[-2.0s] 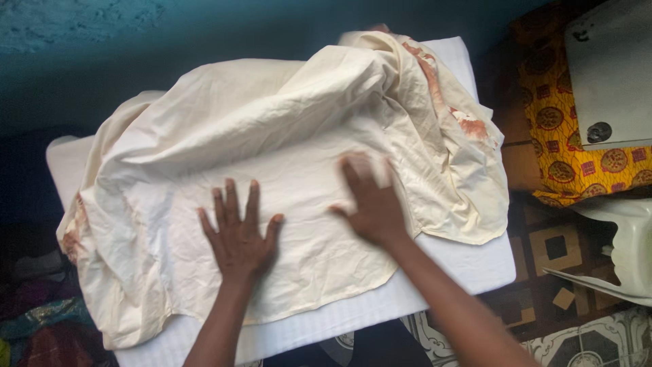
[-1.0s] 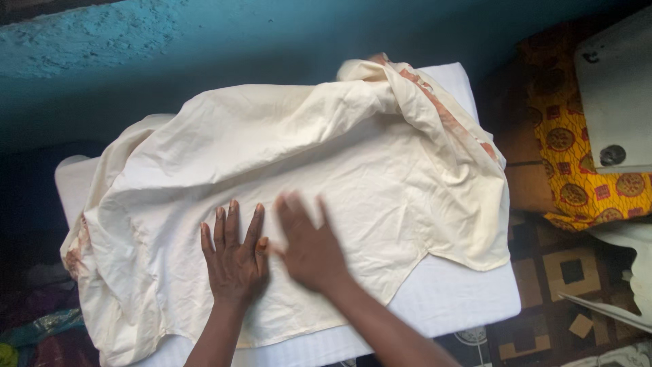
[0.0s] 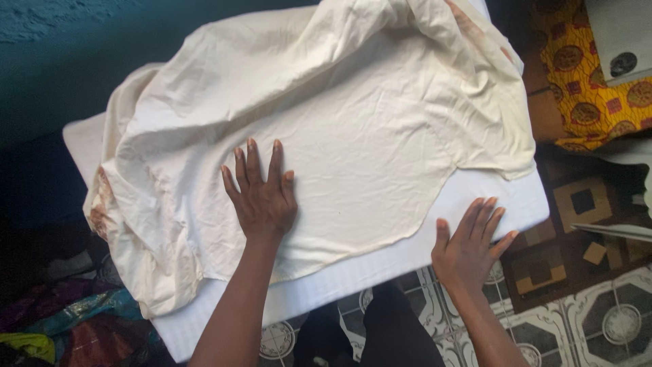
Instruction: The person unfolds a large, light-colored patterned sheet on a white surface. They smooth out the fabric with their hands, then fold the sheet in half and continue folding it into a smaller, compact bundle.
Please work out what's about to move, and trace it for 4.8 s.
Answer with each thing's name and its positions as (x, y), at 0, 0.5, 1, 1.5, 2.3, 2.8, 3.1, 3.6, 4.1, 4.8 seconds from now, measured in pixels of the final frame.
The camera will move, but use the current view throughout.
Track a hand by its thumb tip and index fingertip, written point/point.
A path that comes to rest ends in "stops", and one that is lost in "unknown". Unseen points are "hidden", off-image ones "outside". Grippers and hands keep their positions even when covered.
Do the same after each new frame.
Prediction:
cream shirt with rust-brown pattern: (311, 133) (311, 136) (317, 142) (319, 142) (320, 136) (320, 148) (310, 148) (308, 145) (305, 143) (298, 150)
left hand: (288, 172)/(276, 142) (301, 179)/(281, 144) (359, 224)/(360, 191) (357, 298)/(354, 255) (353, 289)/(336, 250) (317, 311)/(286, 273) (311, 313)/(287, 278) (304, 316)/(282, 281) (360, 283)/(324, 242) (238, 283)/(210, 258)
right hand: (433, 216)/(475, 192) (368, 185)/(381, 143) (378, 181)/(396, 140) (378, 180)/(397, 141) (371, 288)/(377, 242) (382, 285)/(376, 242) (349, 273)/(349, 236) (302, 239)/(319, 195) (358, 235)/(381, 194) (356, 241)/(381, 200)

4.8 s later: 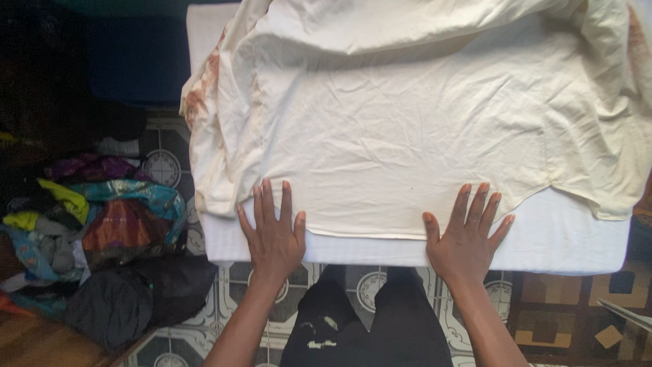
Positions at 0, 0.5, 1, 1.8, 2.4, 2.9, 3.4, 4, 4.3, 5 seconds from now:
cream shirt with rust-brown pattern: (407, 107) (412, 103) (402, 125) (397, 106) (397, 108) (410, 116) (415, 143) (418, 133) (412, 129) (412, 137)
left hand: (301, 215)/(283, 183) (329, 165)/(316, 126) (351, 153)/(344, 115) (273, 92)/(263, 57) (289, 210)/(261, 175) (272, 191)/(281, 202) (266, 241)/(263, 246) (283, 221)/(260, 209) (273, 124)/(254, 121) (371, 200)/(367, 167)
right hand: (427, 216)/(468, 185) (425, 168)/(455, 119) (375, 152)/(390, 105) (495, 70)/(522, 31) (480, 214)/(523, 178) (539, 182)/(540, 192) (550, 253)/(559, 254) (519, 206)/(547, 195) (514, 108)/(542, 104) (388, 206)/(397, 165)

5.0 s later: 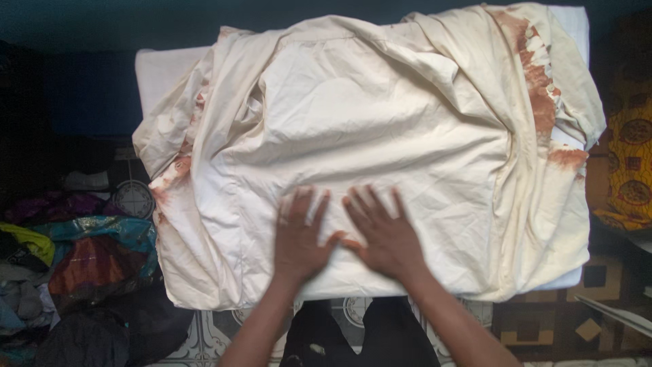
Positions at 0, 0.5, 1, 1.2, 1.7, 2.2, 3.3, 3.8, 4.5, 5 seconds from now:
cream shirt with rust-brown pattern: (369, 161) (366, 151) (368, 151) (364, 162) (358, 159) (352, 168) (355, 166) (355, 165) (352, 168) (378, 205)
left hand: (334, 226)/(328, 194) (331, 240)/(322, 206) (287, 261)/(269, 236) (349, 215)/(350, 194) (334, 163)/(337, 129) (275, 147)/(266, 115) (203, 265)/(198, 272) (173, 260)/(161, 268) (128, 283)/(163, 267) (218, 286)/(241, 262)
right hand: (353, 229)/(357, 189) (379, 231)/(398, 194) (449, 242)/(478, 216) (361, 217)/(368, 177) (352, 175)/(349, 139) (408, 118)/(417, 82) (407, 262)/(412, 239) (418, 268)/(420, 243) (418, 261)/(423, 236) (303, 331)/(298, 316)

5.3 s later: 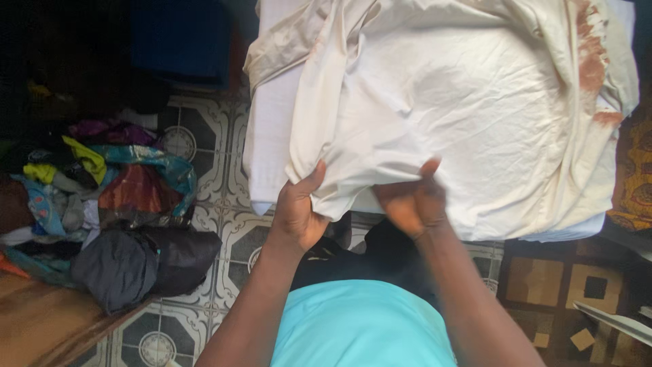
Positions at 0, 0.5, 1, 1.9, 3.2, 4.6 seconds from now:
cream shirt with rust-brown pattern: (443, 112) (450, 106) (457, 111) (468, 96) (464, 94) (455, 98)
left hand: (320, 162)/(332, 148) (325, 171)/(336, 159) (364, 151)/(366, 144) (379, 114)/(372, 115) (372, 103)/(367, 106) (348, 117)/(351, 116)
right hand: (425, 165)/(384, 146) (450, 162)/(428, 154) (421, 154)/(404, 149) (403, 120)/(384, 124) (406, 118)/(406, 114) (394, 129)/(400, 119)

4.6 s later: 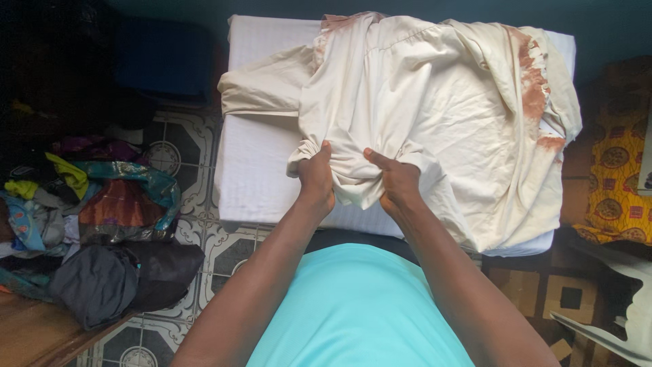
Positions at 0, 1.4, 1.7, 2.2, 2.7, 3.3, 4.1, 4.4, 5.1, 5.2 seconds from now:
cream shirt with rust-brown pattern: (423, 124) (430, 127) (430, 126) (437, 121) (431, 120) (432, 117) (423, 124) (420, 120) (410, 123) (404, 124)
left hand: (325, 140)/(330, 138) (325, 149)/(333, 140) (346, 155)/(336, 151) (342, 155)/(325, 144) (330, 145)/(330, 138) (333, 139)/(325, 134) (306, 133)/(308, 119) (252, 128)/(258, 120) (222, 153)/(200, 166) (259, 174)/(232, 174)
right hand: (366, 152)/(374, 143) (365, 157)/(363, 151) (368, 169)/(368, 164) (358, 147)/(357, 149) (360, 153)/(363, 150) (362, 150)/(365, 142) (404, 177)/(398, 162) (443, 188)/(434, 178) (471, 204)/(454, 199) (469, 198)/(452, 204)

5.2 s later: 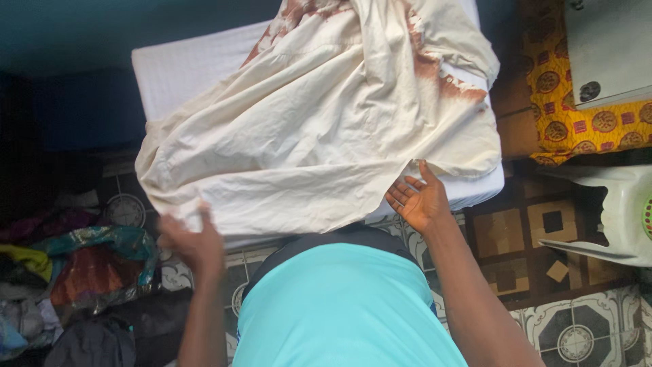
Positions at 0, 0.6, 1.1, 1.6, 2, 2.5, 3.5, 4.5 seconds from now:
cream shirt with rust-brown pattern: (336, 114) (321, 112) (328, 110) (324, 102) (318, 106) (315, 105) (322, 100) (320, 103)
left hand: (207, 209)/(181, 217) (337, 167)/(341, 161) (311, 164)/(316, 149) (309, 143)/(317, 136) (300, 145)/(306, 137) (323, 152)/(323, 147) (358, 142)/(350, 155) (357, 136)/(360, 150)
right hand: (417, 167)/(405, 177) (374, 189)/(363, 195) (374, 182)/(365, 149) (386, 181)/(371, 170) (376, 195)/(367, 182) (355, 135)/(345, 140) (383, 143)/(371, 149) (380, 157)/(367, 163)

